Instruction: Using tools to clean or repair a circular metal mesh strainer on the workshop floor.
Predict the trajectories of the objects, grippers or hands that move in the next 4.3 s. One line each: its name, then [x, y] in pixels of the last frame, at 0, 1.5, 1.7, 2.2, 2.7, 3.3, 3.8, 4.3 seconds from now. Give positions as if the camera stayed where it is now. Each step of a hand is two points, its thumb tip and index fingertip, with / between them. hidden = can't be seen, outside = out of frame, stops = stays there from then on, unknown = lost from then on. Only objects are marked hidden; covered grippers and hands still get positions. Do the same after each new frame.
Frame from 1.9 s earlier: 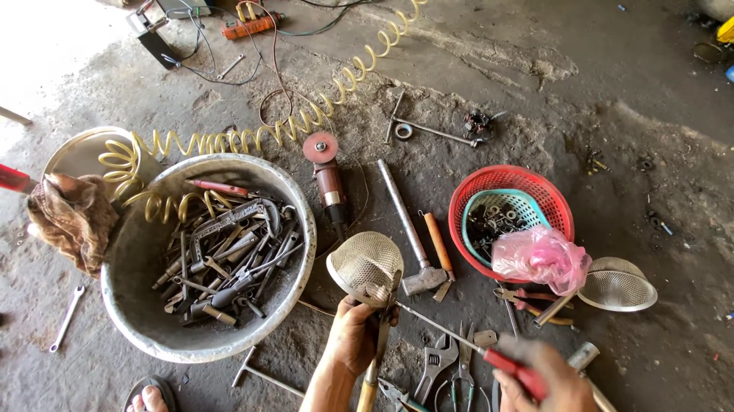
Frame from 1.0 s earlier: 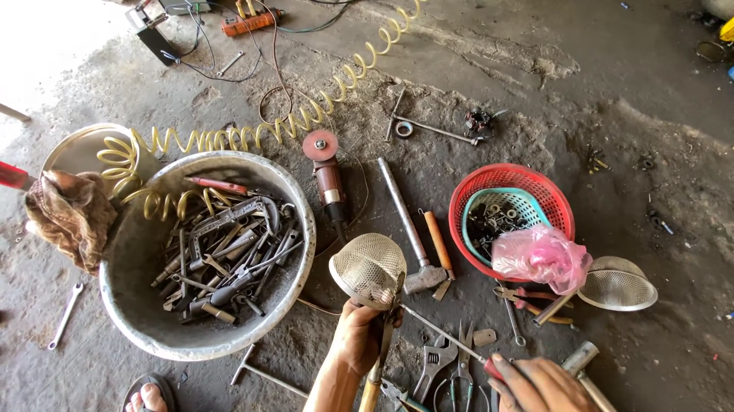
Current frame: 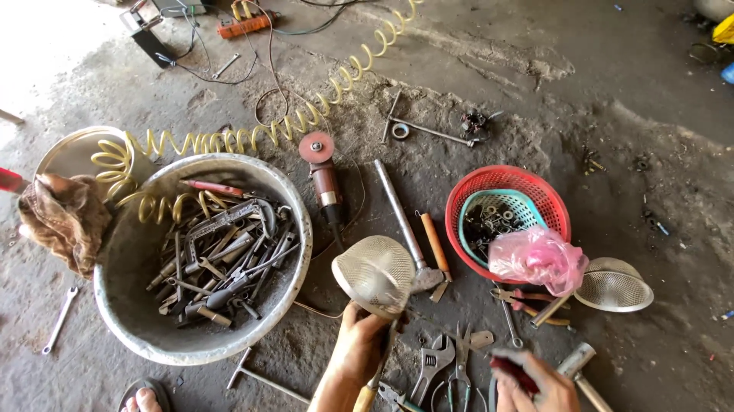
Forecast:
metal mesh strainer with wooden handle: [375, 278] [426, 291] [412, 290] [389, 287] [381, 292] [377, 292] [383, 293] [384, 293]
red-handled screwdriver: [509, 368] [498, 352] [503, 364] [495, 368] [488, 372] [479, 369] [476, 367] [471, 373]
left hand: [389, 311]/[387, 296] [442, 333]/[426, 310] [421, 329]/[418, 303] [405, 311]/[398, 301] [403, 320]/[402, 307] [395, 311]/[401, 303] [397, 315]/[402, 309] [396, 323]/[402, 311]

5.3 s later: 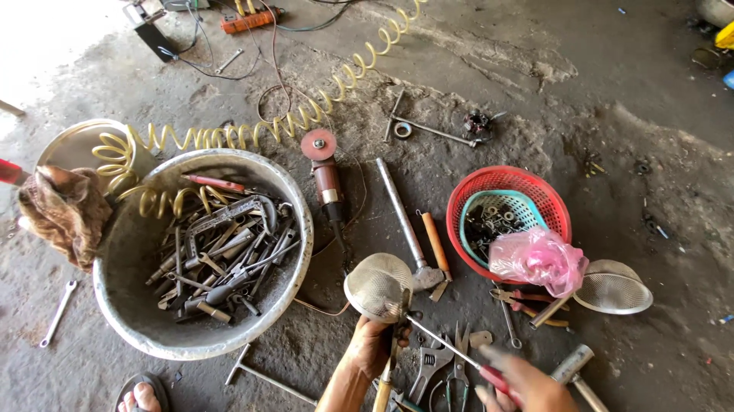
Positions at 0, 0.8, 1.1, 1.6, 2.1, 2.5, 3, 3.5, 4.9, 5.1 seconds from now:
metal mesh strainer with wooden handle: [380, 290] [373, 283] [377, 287] [376, 287] [372, 282] [373, 283] [376, 282] [377, 282] [370, 272] [372, 274]
red-handled screwdriver: [473, 363] [468, 361] [469, 362] [467, 363] [460, 360] [456, 357] [460, 358] [459, 357] [447, 354] [444, 355]
left hand: [392, 316]/[395, 304] [387, 307]/[393, 301] [392, 312]/[399, 303] [391, 313]/[397, 303] [384, 307]/[392, 298] [388, 308]/[396, 302] [389, 307]/[395, 302] [391, 306]/[395, 301] [382, 298]/[385, 291] [383, 301]/[383, 291]
right hand: [488, 391]/[482, 352] [481, 372]/[473, 357] [477, 391]/[471, 344] [489, 362]/[478, 358] [475, 367]/[468, 359] [473, 376]/[466, 358] [471, 376]/[465, 358] [472, 369]/[473, 339] [451, 370]/[447, 351] [452, 371]/[450, 365]

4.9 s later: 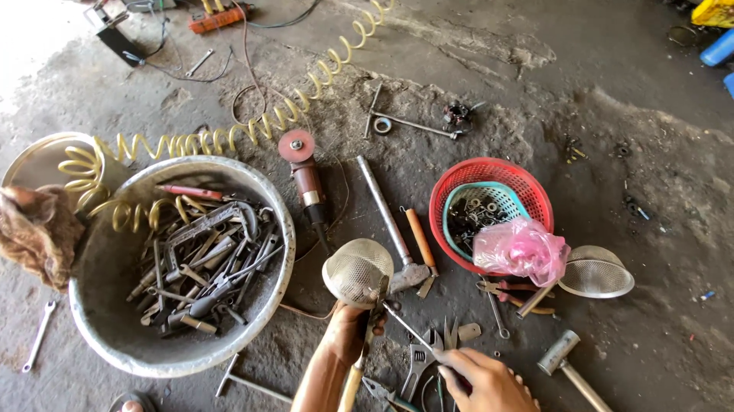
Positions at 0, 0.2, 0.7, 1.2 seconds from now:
metal mesh strainer with wooden handle: [359, 276] [361, 278] [353, 276] [405, 272]
red-handled screwdriver: [438, 356] [436, 356] [447, 364] [472, 329]
left hand: [372, 302]/[374, 294] [373, 305]/[372, 295] [369, 302]/[374, 295] [407, 303]/[387, 287]
right hand: [443, 373]/[438, 353] [444, 373]/[442, 366] [450, 350]/[435, 349] [456, 341]/[449, 325]

